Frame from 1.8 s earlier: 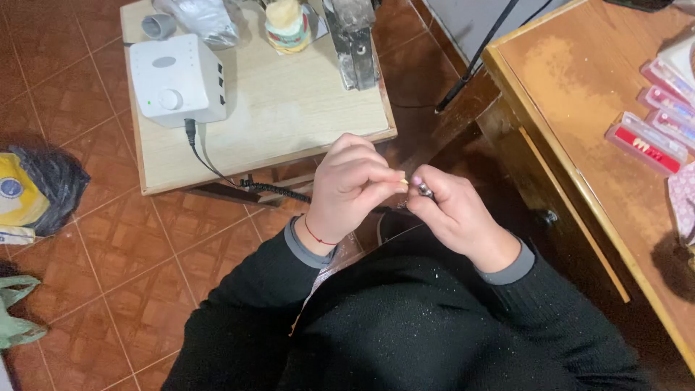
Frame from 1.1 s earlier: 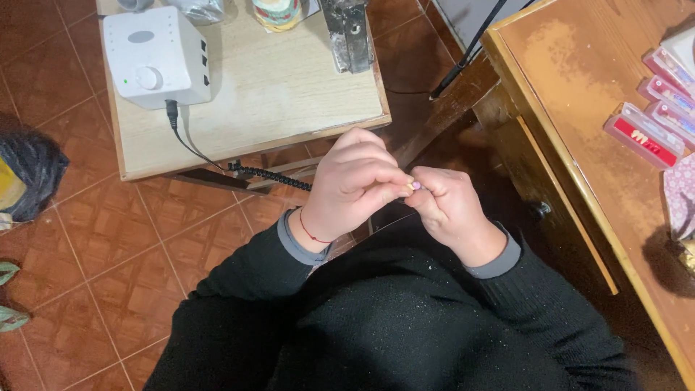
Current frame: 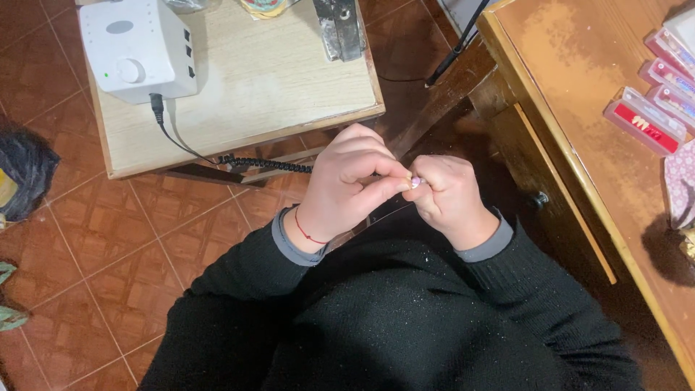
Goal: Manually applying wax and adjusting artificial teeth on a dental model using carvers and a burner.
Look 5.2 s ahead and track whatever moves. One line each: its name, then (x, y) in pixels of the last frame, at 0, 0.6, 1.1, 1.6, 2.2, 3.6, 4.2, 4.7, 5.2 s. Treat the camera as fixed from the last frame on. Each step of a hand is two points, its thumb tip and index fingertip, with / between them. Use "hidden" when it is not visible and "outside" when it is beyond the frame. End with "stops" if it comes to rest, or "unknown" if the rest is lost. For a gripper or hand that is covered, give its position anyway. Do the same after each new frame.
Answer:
grey rotary handpiece with pink bur: (422, 184) (422, 182) (422, 184) (424, 189) (422, 192) (442, 183) (459, 176) (454, 177) (397, 129)
left hand: (408, 182)/(401, 178) (405, 180)/(401, 176) (407, 186)/(402, 181) (404, 192)/(401, 188) (404, 197)/(399, 191) (408, 191)/(405, 176) (264, 109)/(259, 108) (202, 98)/(203, 98) (390, 198)/(391, 197)
right hand: (396, 183)/(420, 184) (393, 183)/(421, 182) (402, 187)/(415, 190) (397, 197)/(421, 190) (393, 197)/(416, 191) (413, 186)/(410, 185) (431, 160)/(436, 146) (423, 150)/(429, 135) (377, 110)/(384, 78)

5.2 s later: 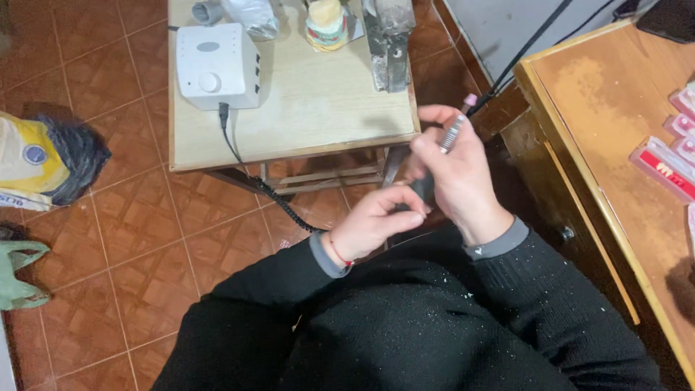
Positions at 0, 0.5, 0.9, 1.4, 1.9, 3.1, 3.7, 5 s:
grey rotary handpiece with pink bur: (437, 160) (278, 92) (299, 111) stops
left hand: (421, 222)/(422, 222) (290, 123)/(289, 125) (397, 160)/(393, 159) (425, 194)/(420, 187) (675, 239)/(667, 234) outside outside outside
right hand: (419, 142)/(427, 115) (437, 171)/(448, 160) (441, 189)/(446, 188) (450, 270)/(454, 251) outside outside outside outside

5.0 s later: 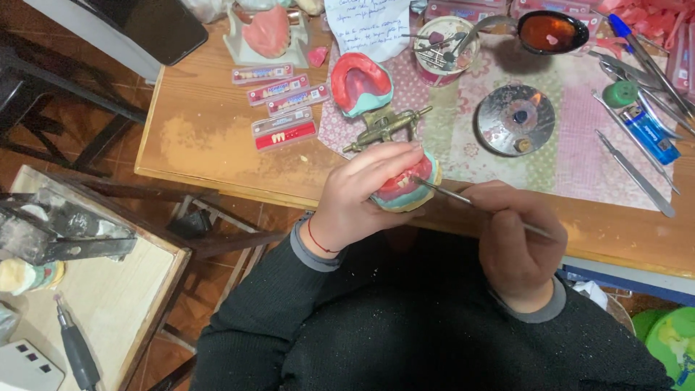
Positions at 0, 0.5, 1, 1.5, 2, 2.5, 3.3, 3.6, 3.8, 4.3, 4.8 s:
metal wax carver: (483, 206) (561, 187) (632, 81) (511, 202) (473, 222) (464, 233) (462, 235) (466, 235) (464, 236) (636, 80) (588, 141)
left hand: (420, 206)/(418, 151) (415, 205)/(415, 155) (417, 205)/(413, 150) (414, 199)/(412, 150) (410, 199)/(409, 150) (410, 198)/(411, 149) (407, 199)/(410, 149) (410, 199)/(409, 150) (410, 199)/(409, 150) (409, 201)/(402, 146) (407, 202)/(398, 142)
right hand: (509, 214)/(484, 205) (589, 181)/(560, 180) (656, 70)/(621, 79) (548, 206)/(513, 198) (482, 228)/(469, 213) (467, 240)/(455, 228) (464, 243)/(455, 230) (466, 241)/(456, 228) (468, 238)/(457, 228) (658, 75)/(629, 75) (613, 141)/(578, 140)

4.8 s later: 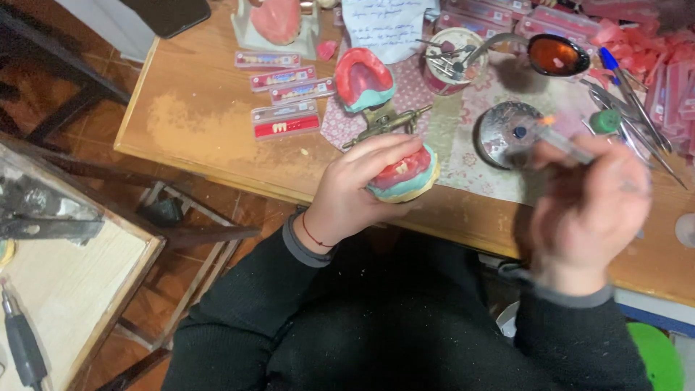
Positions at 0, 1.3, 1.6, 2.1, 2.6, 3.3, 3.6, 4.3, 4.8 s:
metal wax carver: (586, 160) (458, 229) (468, 225) (465, 223) (466, 224) (647, 125) (639, 120) (573, 175) (576, 181)
articulator with wax dental models: (386, 126) (387, 126) (387, 126) (387, 126) (386, 126) (394, 125) (398, 124) stops
left hand: (413, 202)/(416, 141) (416, 199)/(418, 144) (418, 199)/(418, 142) (418, 197)/(417, 141) (419, 197)/(416, 141) (415, 203)/(432, 148) (409, 199)/(432, 148) (404, 207)/(437, 135) (392, 218)/(399, 138)
right hand: (609, 162)/(576, 158) (463, 241)/(455, 223) (476, 229)/(470, 217) (472, 231)/(467, 215) (471, 236)/(466, 217) (669, 128)/(654, 113) (645, 127)/(631, 113) (572, 179)/(575, 172) (490, 168)/(507, 157)

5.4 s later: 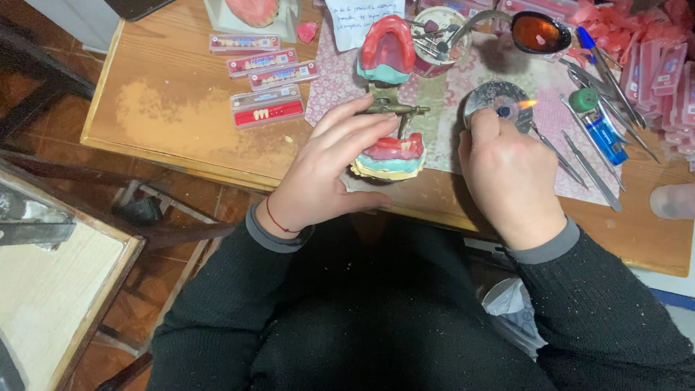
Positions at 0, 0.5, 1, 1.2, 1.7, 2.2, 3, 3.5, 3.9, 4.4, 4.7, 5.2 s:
small artificial tooth: (288, 138) (288, 138) (288, 138) (288, 138) hidden hidden hidden (406, 148) (418, 127) (414, 147) stops
left hand: (385, 203)/(395, 122) (384, 202)/(395, 122) (384, 203)/(394, 119) (384, 204)/(392, 123) (385, 200)/(374, 126) (244, 131)/(242, 117) (296, 145)/(294, 139) (408, 166)/(417, 148) (405, 139)/(398, 99) (399, 201)/(394, 93) stops
right hand: (467, 133)/(483, 133) (463, 135)/(485, 128) (462, 143)/(486, 135) (541, 102)/(559, 116) (597, 28)/(591, 12) (601, 143)/(583, 141) (537, 179)/(537, 183) (423, 156)/(399, 153) (439, 130)/(428, 124) (426, 144)/(418, 140) (426, 150)/(418, 144) (432, 145)/(420, 140)

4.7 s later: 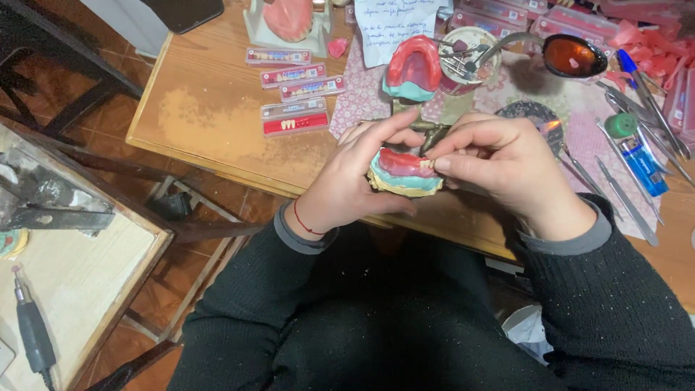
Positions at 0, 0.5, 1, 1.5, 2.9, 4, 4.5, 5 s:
right hand: (441, 164)/(434, 158) (448, 159)/(437, 154) (441, 163)/(433, 157) (437, 165)/(433, 160) (438, 171)/(436, 170) (440, 169)/(438, 167) (438, 171)/(445, 172) (443, 170)/(434, 163)

